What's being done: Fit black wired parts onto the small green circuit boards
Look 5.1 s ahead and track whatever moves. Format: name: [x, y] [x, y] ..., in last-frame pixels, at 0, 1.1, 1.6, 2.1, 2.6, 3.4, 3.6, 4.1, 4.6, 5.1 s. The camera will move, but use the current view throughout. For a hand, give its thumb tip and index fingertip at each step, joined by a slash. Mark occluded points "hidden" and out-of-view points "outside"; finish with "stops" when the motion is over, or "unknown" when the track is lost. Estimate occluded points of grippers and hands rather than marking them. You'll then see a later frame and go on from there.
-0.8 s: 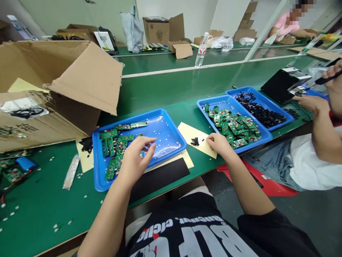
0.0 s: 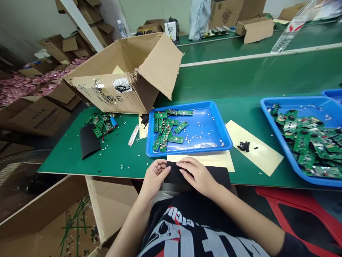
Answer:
thin black strip: hidden [195, 160] [209, 156] [226, 150] [248, 142] [213, 124] [213, 126] [211, 128] stops
small green circuit board: [157, 143] [157, 143] [157, 143] [157, 141] [157, 138] [194, 127] [196, 129] stops
left hand: [170, 168]/[166, 164] [188, 182]/[188, 166] [186, 182]/[183, 164] [160, 145]/[161, 139] [156, 141]/[156, 132] [199, 123]/[196, 117] [200, 124]/[198, 119] [201, 127]/[201, 122] stops
right hand: [183, 170]/[176, 166] [206, 156]/[203, 158] unknown

